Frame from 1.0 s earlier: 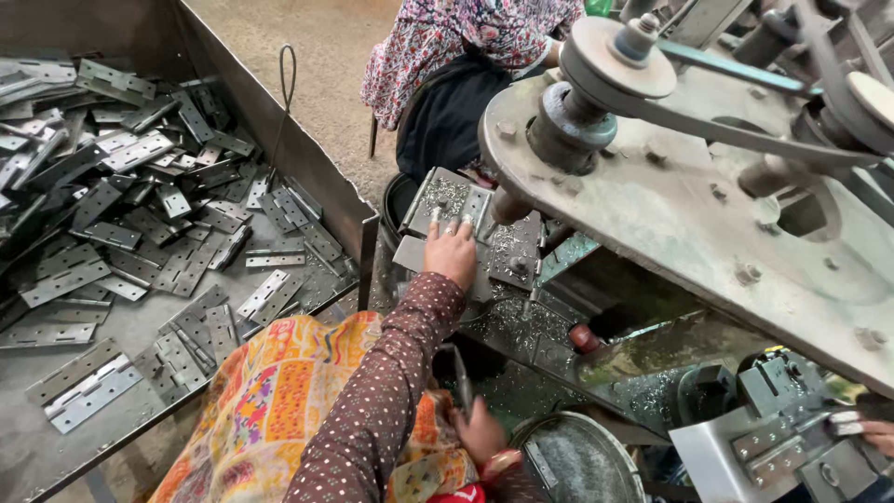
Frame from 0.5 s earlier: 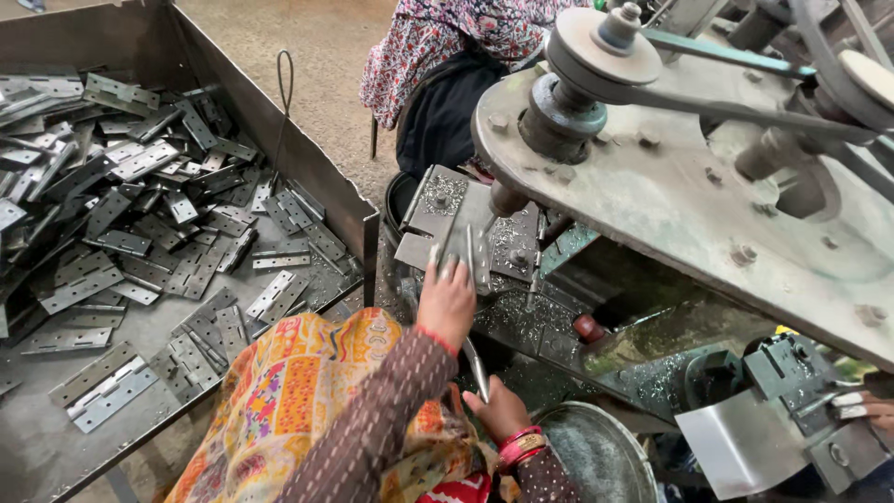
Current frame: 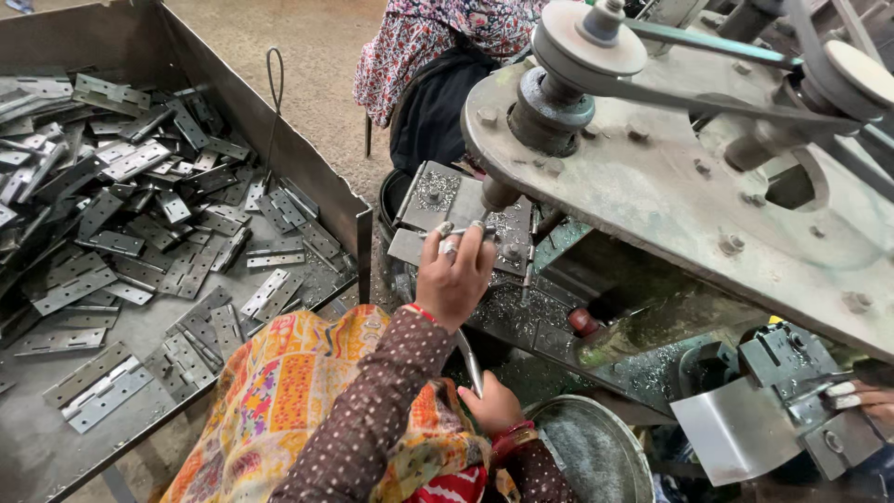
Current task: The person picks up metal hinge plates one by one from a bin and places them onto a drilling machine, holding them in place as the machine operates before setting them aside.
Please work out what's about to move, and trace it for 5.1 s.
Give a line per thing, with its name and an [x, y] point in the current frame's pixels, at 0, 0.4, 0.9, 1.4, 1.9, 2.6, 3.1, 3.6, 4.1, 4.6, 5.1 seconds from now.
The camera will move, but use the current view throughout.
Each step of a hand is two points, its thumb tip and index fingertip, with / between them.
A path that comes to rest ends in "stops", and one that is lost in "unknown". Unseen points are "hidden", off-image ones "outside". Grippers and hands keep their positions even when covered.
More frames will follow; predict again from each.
steel hinge plate: [458, 233] [435, 256] [460, 232] [461, 234] [457, 231] [466, 214] [454, 212] [465, 208] stops
steel hinge plate: [165, 372] [165, 372] [165, 372] [165, 372] [165, 372] [165, 372] [165, 372] [165, 372] [144, 366] [188, 347] [455, 262]
left hand: [485, 251]/[477, 250] [469, 288]/[441, 254] [458, 251]/[458, 237] [455, 261]/[454, 251] [454, 260]/[453, 254] [460, 246]/[459, 241] [453, 251]/[454, 248] [385, 256]/[388, 243] [167, 353]/[152, 325] [195, 348]/[209, 329] [452, 292]/[460, 276]

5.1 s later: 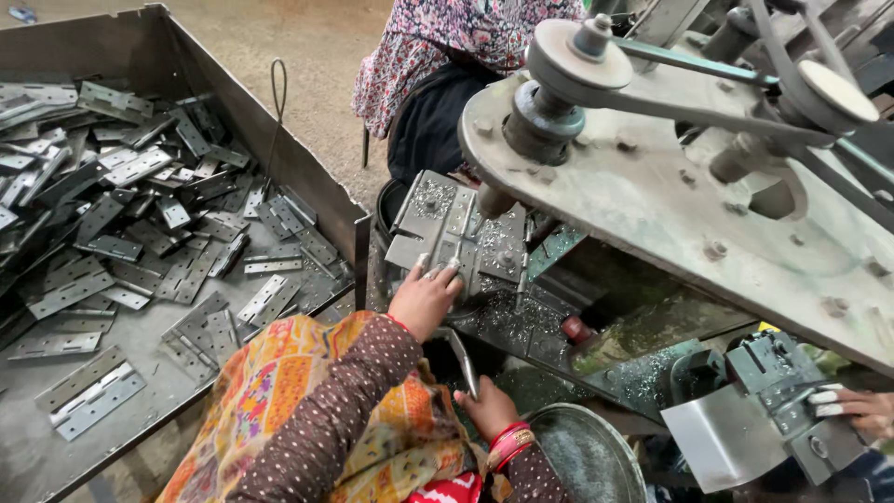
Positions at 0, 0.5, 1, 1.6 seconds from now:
steel hinge plate: [461, 212] [467, 201] [469, 201] [470, 190]
steel hinge plate: [451, 261] [453, 244] [450, 241] [451, 233]
left hand: [448, 294]/[456, 278] [452, 275]/[450, 260] [454, 267]/[453, 261] [455, 263]/[454, 256]

